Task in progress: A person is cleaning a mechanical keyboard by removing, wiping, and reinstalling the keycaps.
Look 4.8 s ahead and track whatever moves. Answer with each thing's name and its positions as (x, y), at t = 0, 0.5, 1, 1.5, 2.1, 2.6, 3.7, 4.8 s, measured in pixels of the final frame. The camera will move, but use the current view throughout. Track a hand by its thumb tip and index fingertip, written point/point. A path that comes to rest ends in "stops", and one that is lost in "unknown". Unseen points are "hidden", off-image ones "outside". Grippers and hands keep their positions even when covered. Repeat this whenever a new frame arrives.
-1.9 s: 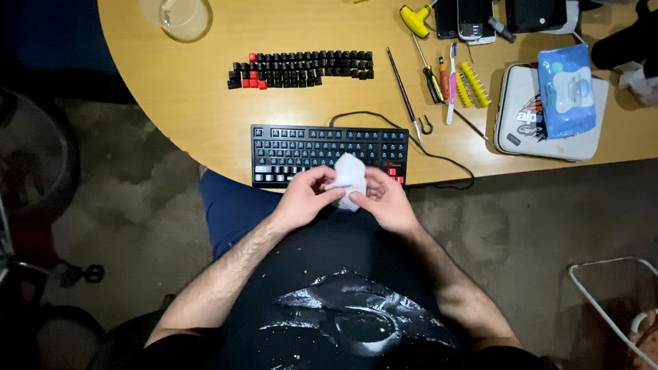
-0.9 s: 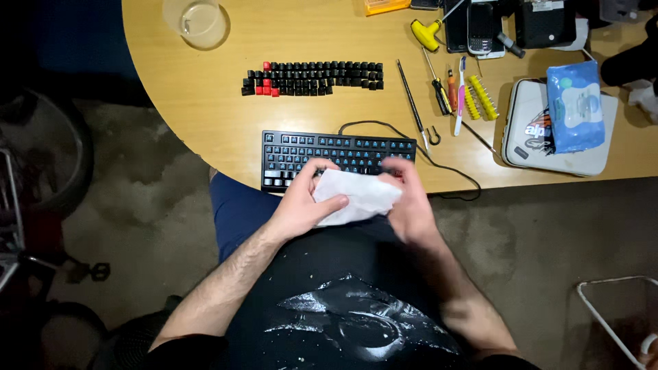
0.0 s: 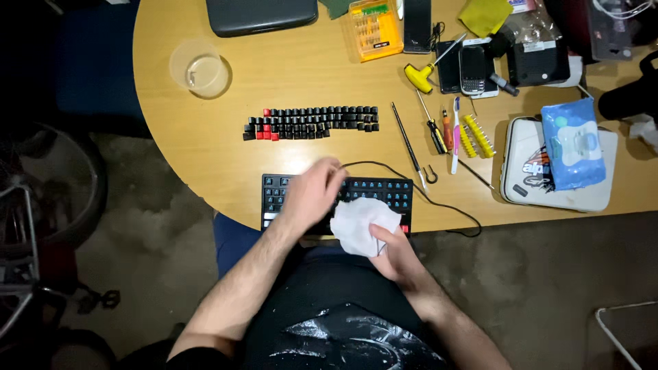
white cleaning wipe: (364, 225) (370, 224) (385, 216) (370, 231) (361, 239) (373, 239) (361, 240) (356, 244)
black keycap: (326, 133) (325, 133) (346, 174) (343, 240) (347, 245) (361, 253) (349, 252) (345, 246)
left hand: (346, 171)/(340, 166) (331, 149)/(331, 140) (345, 181)/(340, 175) (353, 245)/(355, 229) (350, 245)/(339, 238) (362, 253)/(363, 251) (350, 255)/(350, 251) (341, 247)/(347, 241)
right hand: (367, 226)/(364, 201) (378, 219)/(371, 203) (389, 235)/(387, 186) (351, 237)/(355, 214) (350, 241)/(350, 218) (360, 243)/(365, 222) (351, 242)/(350, 226) (347, 239)/(353, 227)

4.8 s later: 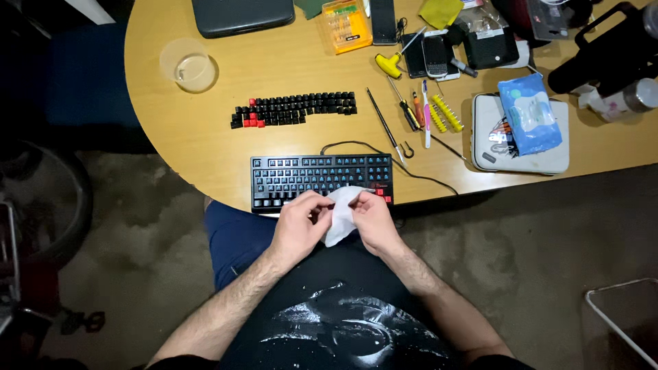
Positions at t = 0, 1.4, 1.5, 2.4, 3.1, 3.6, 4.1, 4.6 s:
white cleaning wipe: (342, 213) (336, 213) (337, 208) (344, 233) (353, 227) (354, 212) (353, 215) hidden
black keycap: (331, 207) (330, 208) (328, 204) (331, 214) (335, 201) (337, 187) stops
left hand: (328, 210)/(332, 203) (331, 214)/(327, 208) (327, 210)/(326, 205) (330, 222)/(332, 207) (330, 205)/(331, 196) (339, 191)/(338, 183) (335, 191)/(336, 185) (333, 190)/(336, 184)
right hand: (333, 208)/(339, 198) (339, 210)/(335, 205) (347, 200)/(344, 196) (334, 210)/(332, 217) (341, 208)/(342, 204) (342, 209)/(339, 188) (343, 212)/(339, 188) (343, 214)/(339, 187)

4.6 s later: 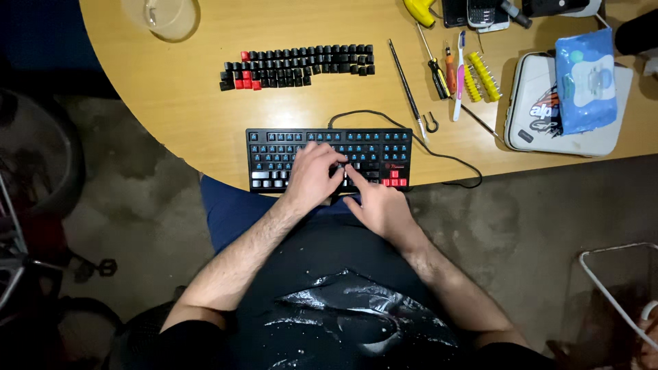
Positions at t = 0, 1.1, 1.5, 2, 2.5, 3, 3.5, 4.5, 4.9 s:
white cleaning wipe: hidden (348, 196) (347, 212) (355, 214) (355, 216) (362, 178) (350, 189) stops
black keycap: (306, 81) (306, 81) (306, 81) (306, 81) (300, 83) (347, 186) (341, 209) (341, 208) (335, 205)
left hand: (341, 170)/(344, 164) (336, 203)/(336, 189) (326, 146)/(321, 141) (332, 118)/(324, 107) (320, 112)/(316, 105) (348, 188)/(350, 177) (342, 209)/(339, 194) (340, 206)/(339, 193) (338, 203)/(334, 194)
right hand: (351, 200)/(348, 168) (330, 203)/(334, 161) (333, 220)/(336, 192) (350, 221)/(344, 200) (353, 209)/(351, 202) (378, 176)/(368, 178) (346, 201)/(346, 191) (346, 203)/(357, 196) (342, 200)/(354, 196)

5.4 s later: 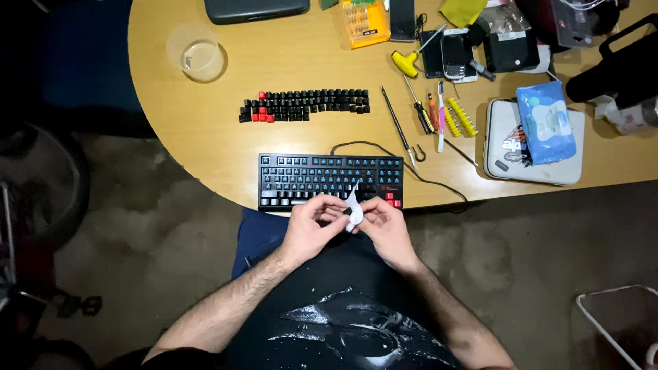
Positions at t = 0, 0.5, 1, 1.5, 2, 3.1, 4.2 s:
white cleaning wipe: (354, 209) (355, 215) (354, 210) (358, 217) (353, 216) (354, 212) (370, 222)
left hand: (346, 217)/(343, 203) (349, 221)/(352, 215) (351, 217)/(352, 212) (355, 225)/(354, 217) (348, 214)/(344, 201) (349, 218)/(350, 216) (336, 200)/(340, 200)

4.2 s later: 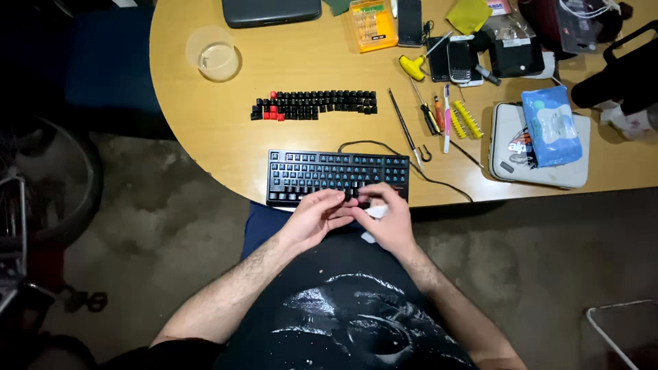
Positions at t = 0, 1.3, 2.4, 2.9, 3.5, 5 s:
white cleaning wipe: (375, 217) (369, 219) (367, 221) (371, 218) (364, 208) (350, 208)
black keycap: (349, 196) (350, 214) (348, 214) (352, 209) (347, 193) (346, 181)
left hand: (343, 195)/(347, 196) (346, 222)/(347, 216) (350, 219)/(349, 206) (349, 213)/(351, 204) (345, 197)/(348, 188) (338, 187)/(342, 179)
right hand: (350, 210)/(359, 194) (349, 221)/(351, 209) (353, 214)/(352, 207) (350, 217)/(357, 211) (351, 201)/(350, 192) (344, 209)/(348, 184)

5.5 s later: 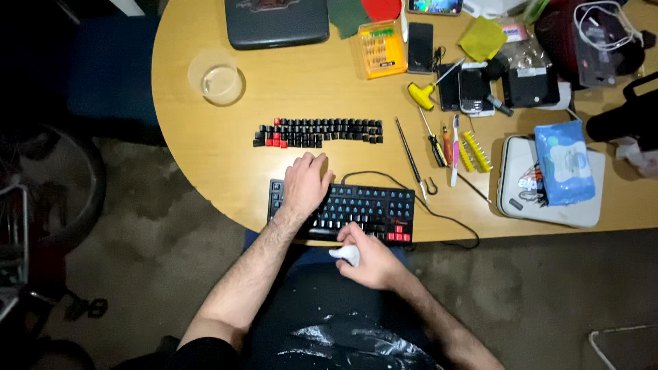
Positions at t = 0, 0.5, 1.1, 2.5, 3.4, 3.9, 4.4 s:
white cleaning wipe: (347, 255) (353, 252) (377, 227) (366, 239) (351, 265) (363, 245) (362, 250)
black keycap: (319, 144) (313, 145) (343, 220) (359, 256) (346, 255) (355, 247) (355, 245)
left hand: (331, 172)/(324, 157) (325, 168)/(325, 159) (347, 224)/(349, 218) (360, 257)/(361, 251) (345, 257)/(348, 255) (357, 248)/(359, 238) (354, 249)/(356, 238)
right hand: (340, 264)/(340, 240) (342, 250)/(341, 246) (387, 219)/(383, 216) (403, 221)/(372, 210) (370, 261)/(382, 268) (375, 241)/(370, 235) (365, 239)/(365, 238)

